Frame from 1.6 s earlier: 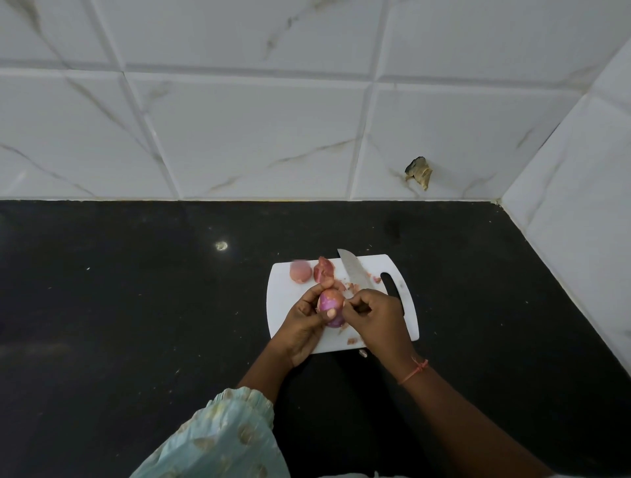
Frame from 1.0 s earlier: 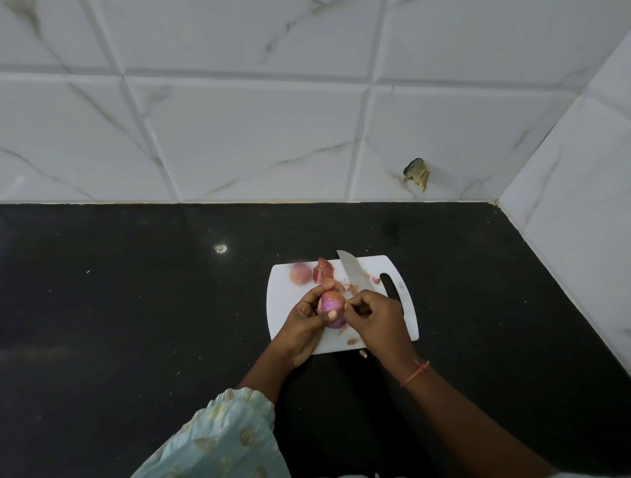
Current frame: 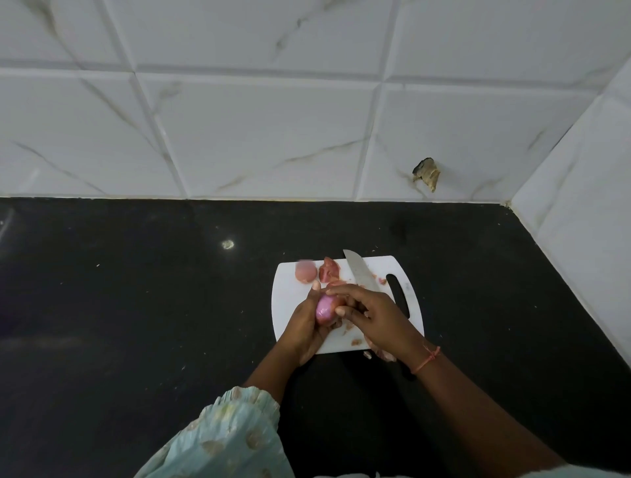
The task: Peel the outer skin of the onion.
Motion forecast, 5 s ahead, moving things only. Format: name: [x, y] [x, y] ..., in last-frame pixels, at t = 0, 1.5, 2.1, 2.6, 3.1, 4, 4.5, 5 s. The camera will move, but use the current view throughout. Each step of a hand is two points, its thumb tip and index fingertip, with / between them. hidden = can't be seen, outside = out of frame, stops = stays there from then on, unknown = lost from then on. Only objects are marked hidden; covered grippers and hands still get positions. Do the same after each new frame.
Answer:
right hand: [335, 307]/[326, 288] [328, 311]/[342, 299] [341, 312]/[339, 311] [347, 301]/[347, 284] [329, 308]/[341, 305] [340, 300]/[348, 305] [340, 316]/[330, 297] [342, 314]/[330, 296]

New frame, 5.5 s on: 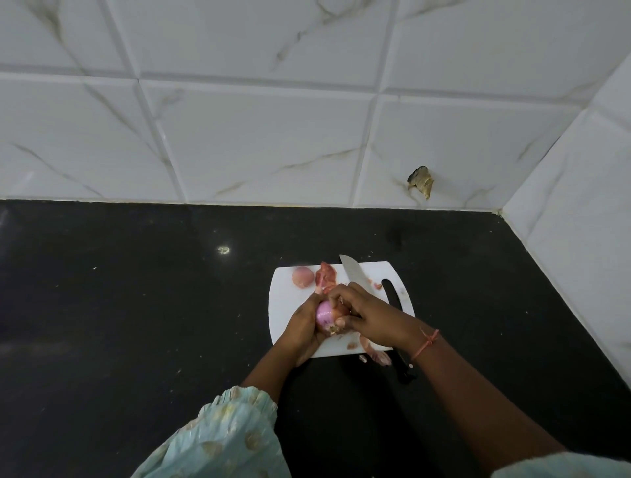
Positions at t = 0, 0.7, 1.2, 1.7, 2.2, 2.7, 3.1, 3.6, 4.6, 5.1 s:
left hand: [320, 292]/[340, 300] [319, 291]/[340, 299] [342, 314]/[337, 304] [339, 296]/[340, 295] [343, 314]/[336, 287] [347, 316]/[337, 288] [347, 327]/[344, 288] [345, 330]/[338, 291] [322, 292]/[346, 297] [323, 290]/[350, 302]
right hand: [340, 318]/[329, 302] [332, 315]/[329, 303] [348, 299]/[350, 304] [353, 286]/[356, 289] [342, 299]/[347, 283] [347, 295]/[347, 295] [356, 288]/[358, 286] [336, 309]/[338, 296] [333, 308]/[334, 290] [335, 306]/[338, 291]

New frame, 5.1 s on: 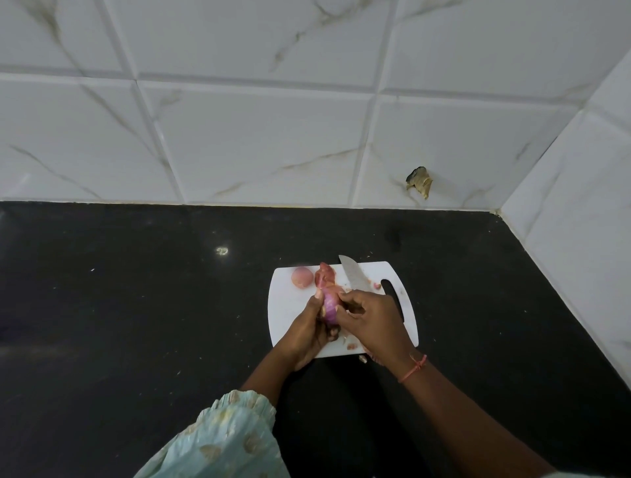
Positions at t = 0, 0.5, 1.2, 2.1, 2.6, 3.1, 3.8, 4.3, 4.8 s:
left hand: [323, 290]/[350, 302] [324, 290]/[350, 304] [324, 291]/[350, 304] [320, 291]/[340, 299] [324, 289]/[348, 302] [323, 295]/[345, 307] [323, 289]/[336, 288] [315, 285]/[339, 299] [315, 288]/[340, 300]
right hand: [335, 306]/[337, 291] [336, 305]/[338, 297] [339, 304]/[338, 301] [338, 305]/[336, 302] [338, 307]/[339, 309] [353, 297]/[358, 302] [324, 309]/[321, 287] [329, 312]/[323, 297] [331, 308]/[326, 298]

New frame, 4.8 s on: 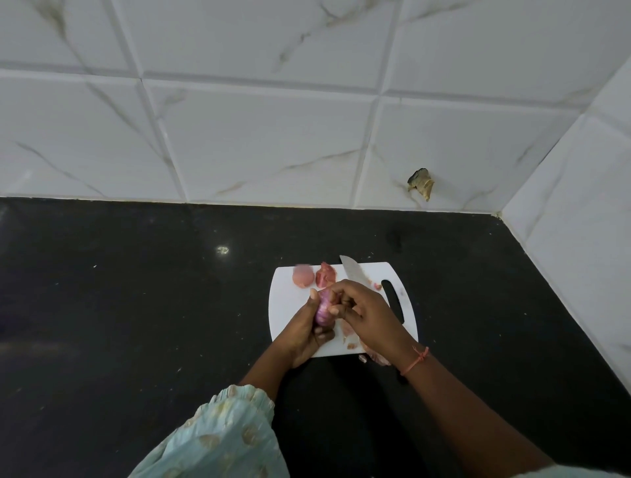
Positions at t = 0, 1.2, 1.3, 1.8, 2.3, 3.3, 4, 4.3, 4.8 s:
left hand: [315, 287]/[341, 299] [319, 292]/[338, 294] [318, 294]/[338, 296] [319, 296]/[336, 294] [321, 297]/[338, 292] [329, 288]/[335, 289] [322, 290]/[346, 297] stops
right hand: [332, 307]/[326, 297] [339, 296]/[339, 293] [344, 297]/[342, 296] [337, 296]/[338, 304] [343, 293]/[335, 283] [345, 299]/[341, 284] [334, 312]/[341, 303] [333, 308]/[332, 288] [339, 298]/[335, 297]

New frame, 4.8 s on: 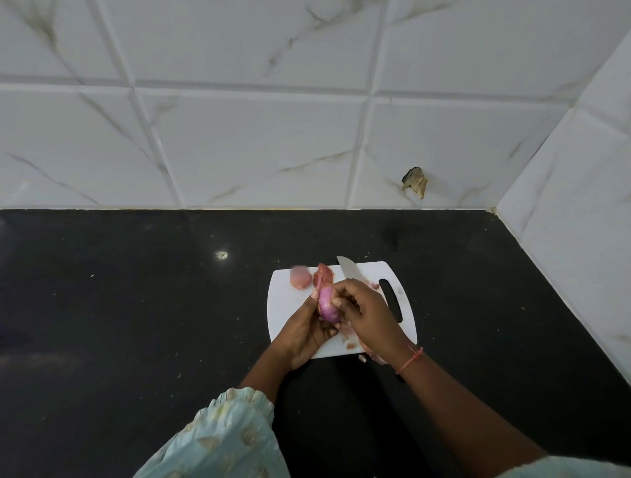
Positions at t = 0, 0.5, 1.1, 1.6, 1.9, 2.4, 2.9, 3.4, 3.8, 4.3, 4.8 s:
red onion: [329, 304] [323, 305] [321, 307] [320, 308] [321, 306] [317, 305] [316, 305] [318, 305] [320, 305] [323, 306] [326, 308]
left hand: [319, 290]/[342, 295] [313, 294]/[342, 302] [313, 297]/[342, 301] [313, 298]/[341, 302] [310, 293]/[339, 303] [306, 285]/[333, 292] [309, 276]/[337, 291] [308, 284]/[338, 299] [308, 286]/[340, 301] [311, 286]/[342, 301] [316, 287]/[346, 305]
right hand: [337, 298]/[332, 297] [334, 306]/[330, 286] [325, 305]/[325, 299] [328, 307]/[321, 296] [337, 303]/[335, 303] [322, 315]/[330, 309] [329, 306]/[333, 310] [323, 307]/[324, 297] [327, 302]/[329, 304] [330, 307]/[328, 286] [333, 312]/[331, 308]

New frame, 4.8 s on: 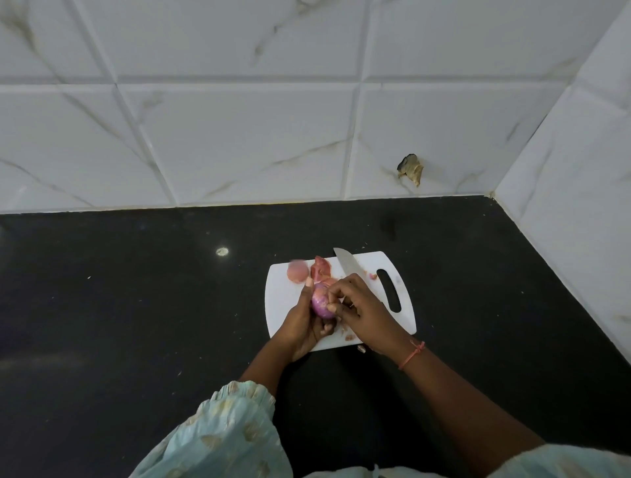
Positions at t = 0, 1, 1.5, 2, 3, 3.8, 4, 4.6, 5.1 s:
left hand: [313, 280]/[343, 297] [315, 280]/[342, 304] [311, 276]/[338, 302] [312, 278]/[338, 302] [315, 278]/[339, 295] [324, 283]/[343, 298] [326, 275]/[349, 292] stops
right hand: [330, 305]/[327, 300] [340, 298]/[344, 299] [338, 307]/[337, 299] [337, 306]/[339, 306] [339, 304]/[337, 302] [340, 305]/[338, 293] [348, 294]/[346, 291] [332, 301]/[327, 283] [334, 305]/[338, 301]

